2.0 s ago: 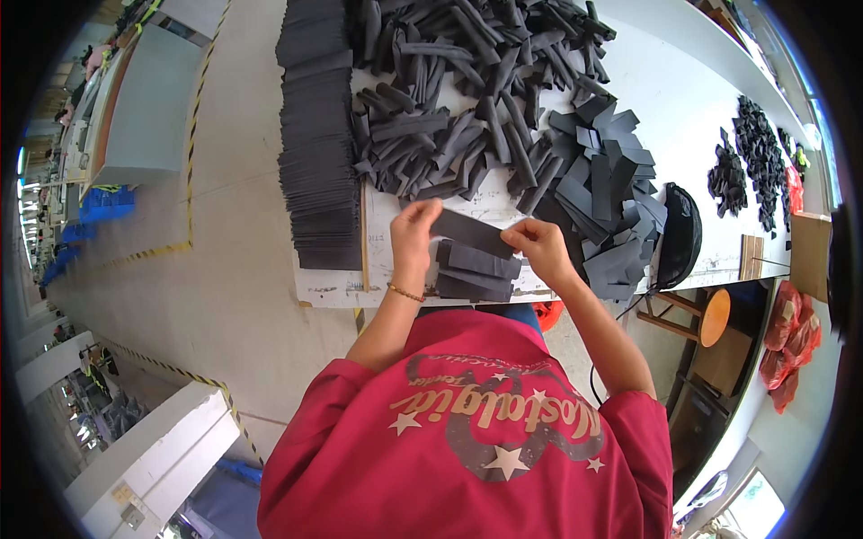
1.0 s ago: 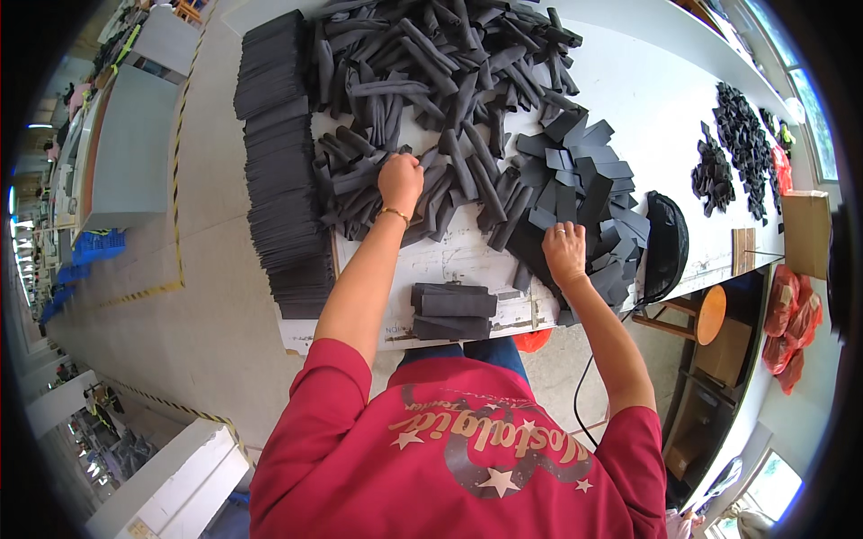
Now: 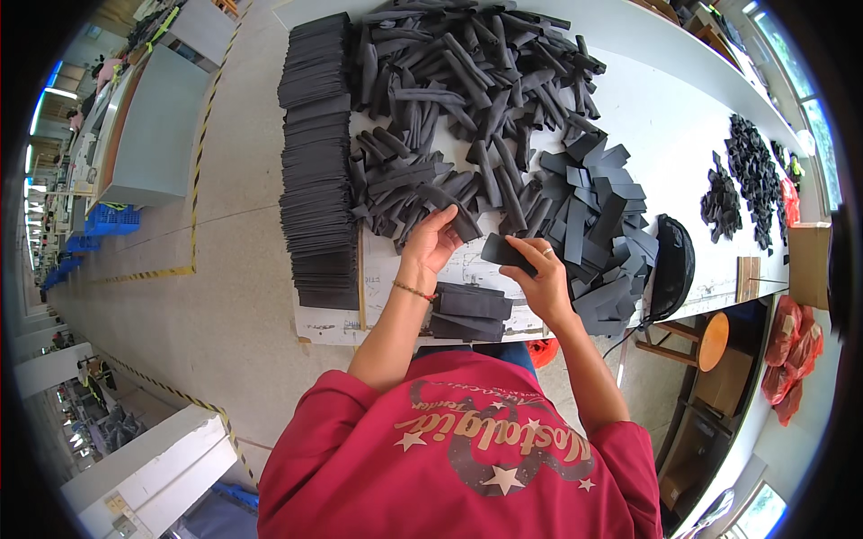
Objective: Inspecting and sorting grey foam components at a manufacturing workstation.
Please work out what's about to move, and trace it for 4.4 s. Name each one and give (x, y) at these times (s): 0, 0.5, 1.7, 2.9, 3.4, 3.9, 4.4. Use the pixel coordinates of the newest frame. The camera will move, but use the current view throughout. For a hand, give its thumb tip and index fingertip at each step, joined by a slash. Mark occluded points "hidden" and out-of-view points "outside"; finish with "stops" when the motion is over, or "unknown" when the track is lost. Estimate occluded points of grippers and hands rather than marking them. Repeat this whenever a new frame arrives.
grey fabric sleeve: (452, 213) (458, 211) (442, 225) (455, 228) (454, 232) (465, 244) (471, 265)
left hand: (451, 207)/(452, 204) (464, 204)/(464, 201) (472, 216)/(493, 216) (467, 213)/(490, 208) (456, 211)/(479, 198) (422, 217)/(432, 209) (433, 237)/(438, 240)
right hand: (505, 272)/(511, 240) (510, 258)/(510, 238) (496, 270)/(502, 255) (502, 258)/(508, 253) (511, 234)/(506, 236) (512, 249)/(520, 249) (511, 262)/(512, 265)

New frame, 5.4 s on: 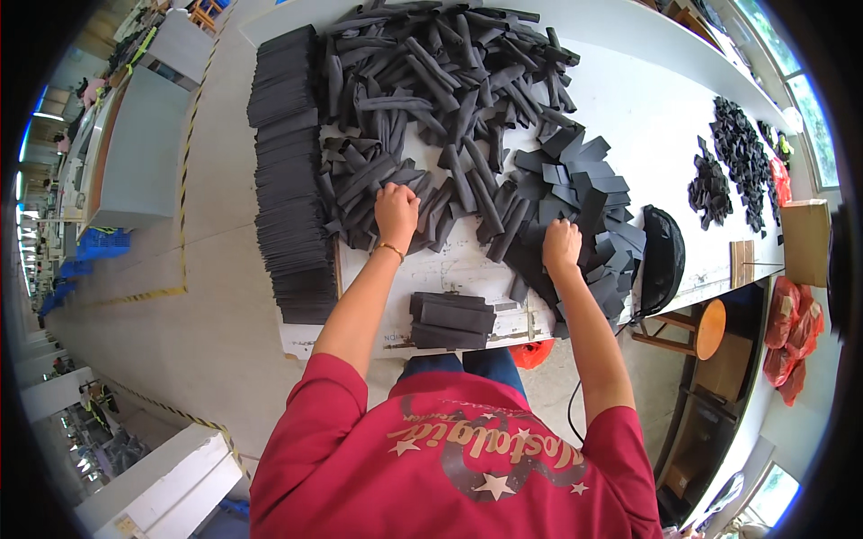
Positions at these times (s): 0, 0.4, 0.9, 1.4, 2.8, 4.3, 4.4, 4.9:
grey fabric sleeve: hidden (417, 208) (423, 229) (426, 227) (423, 245) (433, 248) (433, 250) (438, 258)
flat dark insert strip: hidden hidden hidden (517, 232) (468, 280) hidden hidden hidden
left hand: (416, 199)/(409, 194) (410, 201)/(410, 205) (424, 228)/(429, 221) (430, 223)/(432, 220) (450, 239)/(472, 237) (435, 228)/(458, 223) (434, 231)/(457, 225) (439, 236)/(461, 233)
right hand: (547, 228)/(559, 225) (534, 224)/(552, 221) (540, 225)/(544, 224) (516, 250)/(533, 239) (464, 288)/(472, 269) (479, 281)/(484, 278) (478, 281)/(482, 278) (480, 292)/(485, 288)

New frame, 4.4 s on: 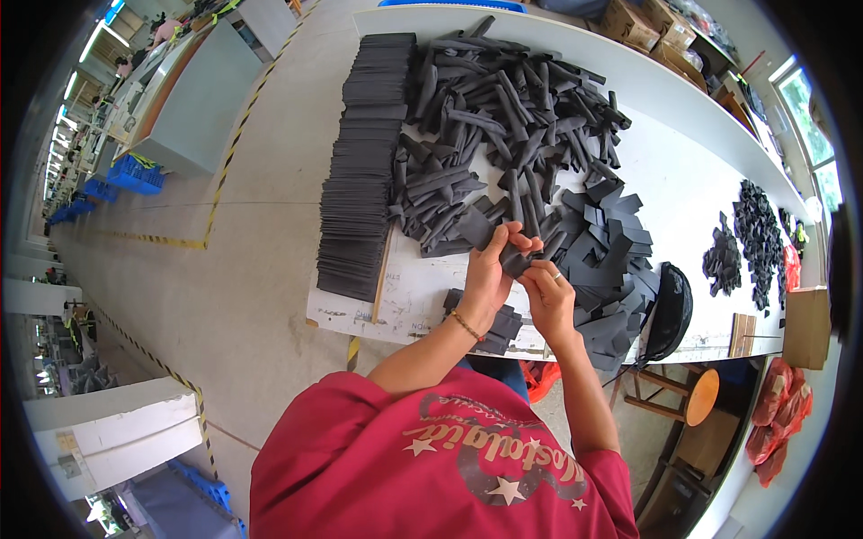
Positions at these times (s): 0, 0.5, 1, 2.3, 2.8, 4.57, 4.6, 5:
grey fabric sleeve: (494, 241) (496, 250) (492, 248) (480, 245) (494, 250) (449, 234) stops
left hand: (500, 224)/(517, 226) (502, 230)/(520, 233) (499, 231)/(517, 234) (491, 255)/(494, 259) (485, 258)/(493, 239) (461, 222)/(480, 223) stops
right hand: (523, 277)/(528, 275) (524, 287)/(529, 283) (511, 294)/(519, 290) (581, 241)/(586, 240) (519, 253)/(523, 253) (489, 278)/(489, 271) stops

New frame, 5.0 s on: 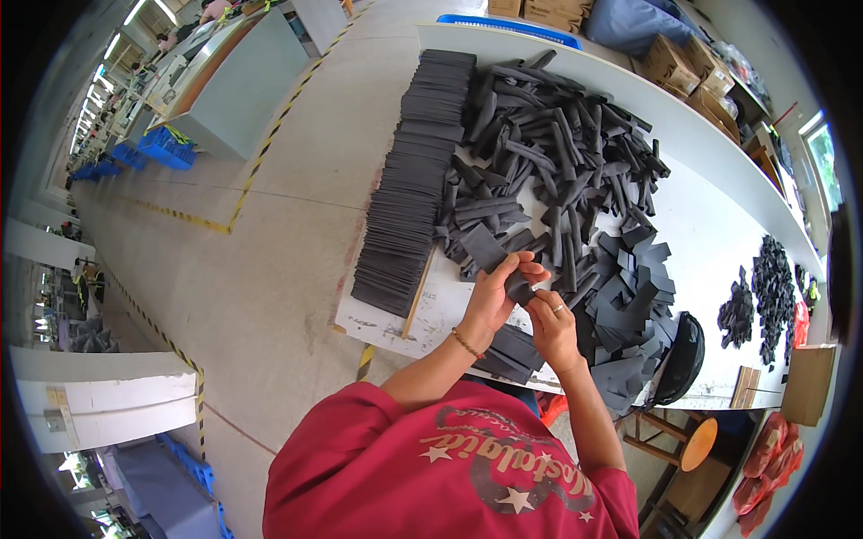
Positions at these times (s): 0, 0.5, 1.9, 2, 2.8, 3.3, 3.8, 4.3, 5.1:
grey fabric sleeve: (498, 263) (498, 260) (522, 266) (520, 266) (512, 337) (524, 349) stops
grey fabric sleeve: hidden hidden hidden hidden hidden hidden hidden (502, 234) (523, 261)
flat dark insert strip: hidden hidden hidden hidden hidden hidden hidden (594, 300) (572, 315)
left hand: (512, 256)/(528, 256) (501, 245)/(525, 247) (501, 255)/(504, 253) (499, 257)/(502, 253) (485, 318)/(486, 313) (490, 268)/(488, 266) (502, 252)/(496, 251) (495, 234)/(499, 242) (527, 262)/(535, 254)
right hand: (528, 309)/(532, 303) (529, 305)/(532, 299) (556, 298)/(556, 286) (558, 292)/(559, 282) (537, 350)/(536, 348) (567, 348)/(574, 344) (613, 330)/(615, 318) (592, 315)/(604, 305) (569, 329)/(580, 309)

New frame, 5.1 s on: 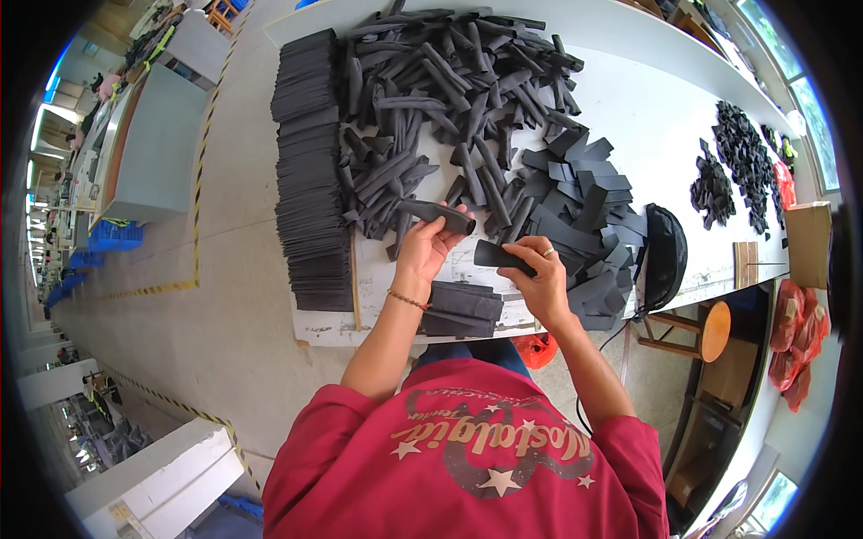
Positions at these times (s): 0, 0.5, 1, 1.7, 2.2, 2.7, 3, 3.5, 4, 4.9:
grey fabric sleeve: (437, 216) (450, 221) (445, 217) (434, 236) (443, 239) (433, 245) (433, 245) (431, 234) (441, 241) (402, 229)
flat dark insert strip: (503, 257) (499, 238) (503, 244) (493, 261) hidden hidden hidden hidden hidden hidden
left hand: (441, 216)/(448, 204) (453, 223)/(461, 208) (468, 226)/(455, 196) (467, 229)/(485, 223) (448, 222)/(468, 215) (446, 230)/(468, 222) (446, 231)/(468, 223) (425, 216)/(449, 201) (401, 214)/(419, 196) (391, 216)/(394, 196)
right hand: (505, 273)/(510, 248) (516, 248)/(515, 238) (497, 253)/(504, 227) (490, 277)/(497, 260) (495, 268)/(501, 262) (487, 267)/(492, 262) (486, 266)/(489, 261) (488, 251)/(491, 247) (487, 247)/(493, 248) (515, 225)/(505, 233)

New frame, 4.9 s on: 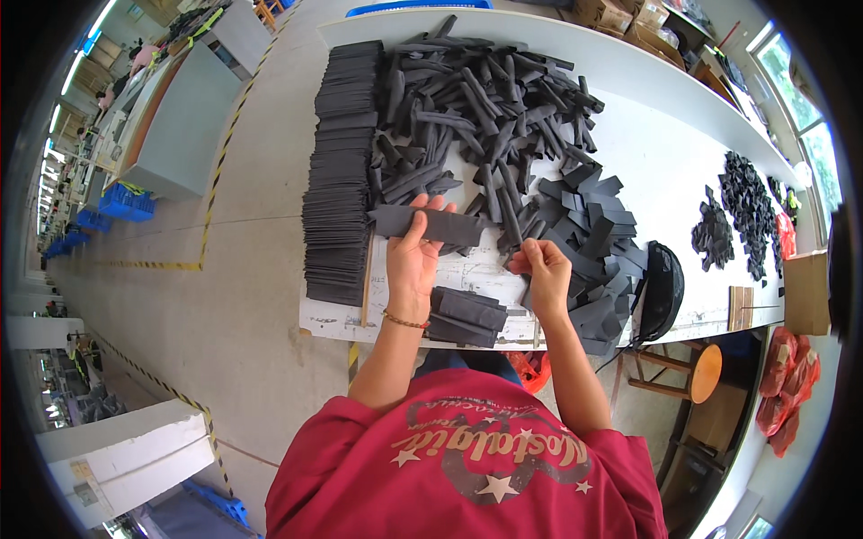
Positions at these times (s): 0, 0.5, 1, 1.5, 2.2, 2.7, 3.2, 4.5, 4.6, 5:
grey fabric sleeve: (427, 225) (403, 216) (444, 225) (460, 228) (471, 236) (472, 312) stops
grey fabric sleeve: hidden hidden hidden hidden hidden hidden (421, 221) (448, 235) (438, 233) (429, 229)
flat dark insert strip: hidden hidden hidden hidden hidden hidden (562, 254) (492, 288) (501, 293) (490, 289)
left hand: (420, 211)/(424, 195) (400, 202)/(404, 185) (441, 210)/(446, 195) (431, 216)/(430, 217) (434, 224)/(437, 225) (448, 303)/(440, 302) (420, 224)/(411, 227) (452, 240)/(452, 233) (442, 237)/(444, 230) (435, 232)/(436, 216)
right hand: (528, 236)/(519, 243) (535, 243)/(527, 251) (501, 228)/(496, 229) (510, 242)/(502, 245) (508, 256)/(512, 246) (501, 331)/(510, 329) (563, 272)/(569, 263) (495, 286)/(488, 268) (500, 288)/(495, 272) (497, 289)/(486, 267)

